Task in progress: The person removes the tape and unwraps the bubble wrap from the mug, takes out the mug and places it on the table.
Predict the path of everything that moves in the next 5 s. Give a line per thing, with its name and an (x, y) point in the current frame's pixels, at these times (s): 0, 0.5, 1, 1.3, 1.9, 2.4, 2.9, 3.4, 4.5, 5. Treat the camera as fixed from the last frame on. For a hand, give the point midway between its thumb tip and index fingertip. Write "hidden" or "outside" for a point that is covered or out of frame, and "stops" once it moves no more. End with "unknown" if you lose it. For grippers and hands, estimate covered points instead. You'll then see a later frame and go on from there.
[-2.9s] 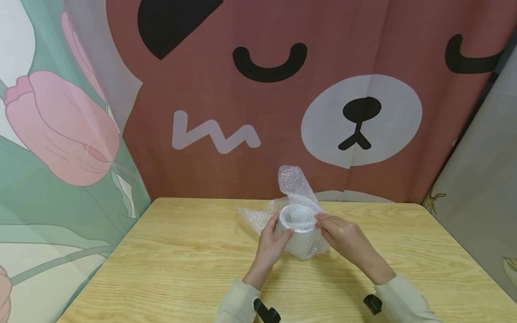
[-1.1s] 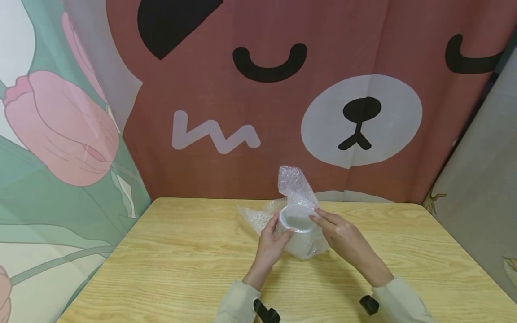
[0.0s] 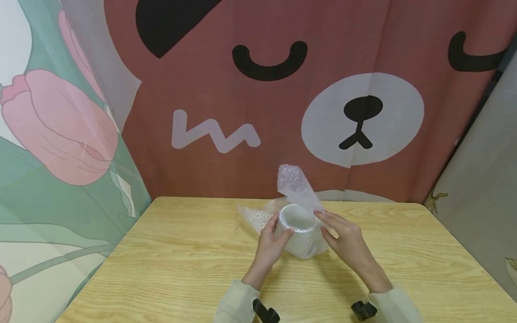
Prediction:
clear bubble wrap sheet: (299, 215) (300, 215) (300, 215) (301, 214) (302, 215) (302, 215) (306, 214) (309, 213) (316, 215) (316, 216)
right hand: (321, 222) (323, 222) (327, 220) (329, 220) (332, 220) (334, 219) (339, 218) (344, 216) (358, 217) (361, 219)

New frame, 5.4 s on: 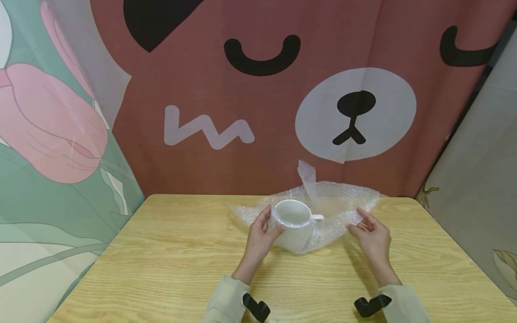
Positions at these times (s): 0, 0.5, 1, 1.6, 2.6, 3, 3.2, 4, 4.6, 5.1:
right hand: (356, 216) (358, 220) (360, 223) (362, 226) (363, 232) (362, 234) (362, 235) (365, 231) (368, 224) (368, 213)

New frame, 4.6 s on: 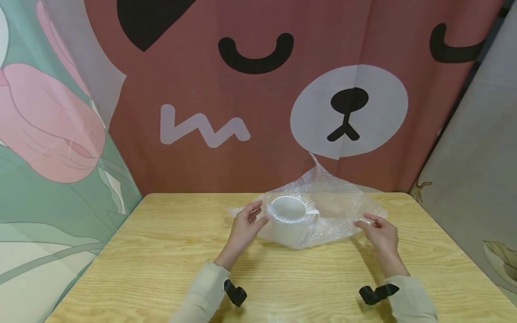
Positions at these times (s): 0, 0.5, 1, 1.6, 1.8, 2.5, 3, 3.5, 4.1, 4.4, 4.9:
left hand: (268, 210) (262, 207) (260, 202) (265, 198) (267, 198) (271, 202) (272, 206) stops
right hand: (363, 219) (362, 208) (343, 202) (325, 205) (321, 206) (315, 211) (312, 217) (309, 220) (306, 221) (307, 220) (304, 216)

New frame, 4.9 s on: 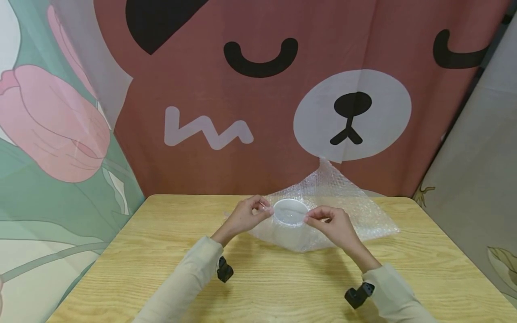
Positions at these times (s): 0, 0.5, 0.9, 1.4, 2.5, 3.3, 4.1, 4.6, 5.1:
left hand: (273, 210) (273, 209) (273, 211) (270, 212) (269, 215) (269, 217) (268, 221) (266, 223) (263, 229)
right hand: (308, 219) (305, 217) (302, 224) (304, 222) (305, 222) (303, 224) (304, 228) (304, 230) (304, 233)

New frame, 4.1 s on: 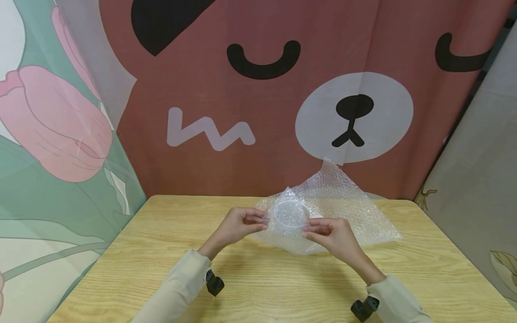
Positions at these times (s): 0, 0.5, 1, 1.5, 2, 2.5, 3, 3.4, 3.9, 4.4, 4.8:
clear bubble wrap sheet: (315, 214) (315, 214) (314, 214) (314, 215) (313, 215) (312, 217) (311, 217) (311, 219) (310, 221) (309, 224) (308, 225)
left hand: (270, 223) (267, 224) (265, 230) (263, 235) (263, 242) (260, 254) (255, 263) (251, 268) (247, 273) (247, 281) (253, 276)
right hand: (306, 230) (306, 232) (306, 235) (306, 238) (301, 247) (303, 259) (304, 260) (303, 263) (303, 271) (305, 277) (305, 278)

